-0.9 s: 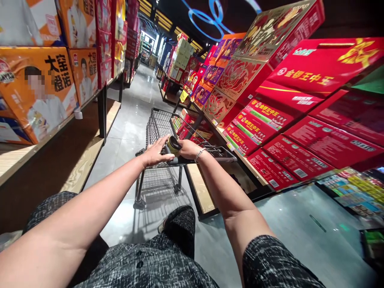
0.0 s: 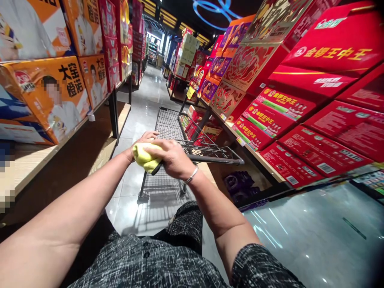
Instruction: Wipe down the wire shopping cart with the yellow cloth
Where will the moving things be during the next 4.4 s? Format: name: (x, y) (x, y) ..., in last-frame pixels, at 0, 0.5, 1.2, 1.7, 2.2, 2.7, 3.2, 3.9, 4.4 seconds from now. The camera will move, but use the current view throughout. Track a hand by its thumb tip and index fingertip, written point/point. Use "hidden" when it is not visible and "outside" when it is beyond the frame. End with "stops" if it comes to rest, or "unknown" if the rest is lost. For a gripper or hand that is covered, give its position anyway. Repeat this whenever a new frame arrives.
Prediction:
wire shopping cart: (177, 144) (170, 143) (170, 143) (160, 140) (157, 139) (160, 141) (168, 140) (168, 143) (168, 145)
yellow cloth: (146, 156) (225, 163) (150, 162) (196, 171) (184, 151) (180, 154) (159, 145) (182, 146) (167, 148)
left hand: (156, 145)/(158, 143) (137, 135)/(142, 137) (139, 135)/(136, 135) (126, 128)/(123, 121) (167, 156)/(166, 160) (154, 147)/(157, 150) (155, 144)/(151, 146) (127, 124)/(122, 122) (129, 120)/(124, 114)
right hand: (161, 155)/(146, 149) (226, 167)/(225, 159) (154, 165)/(146, 161) (199, 170)/(192, 165) (186, 151)/(183, 149) (185, 156)/(178, 153) (167, 150)/(163, 145) (186, 146)/(182, 144) (174, 150)/(169, 145)

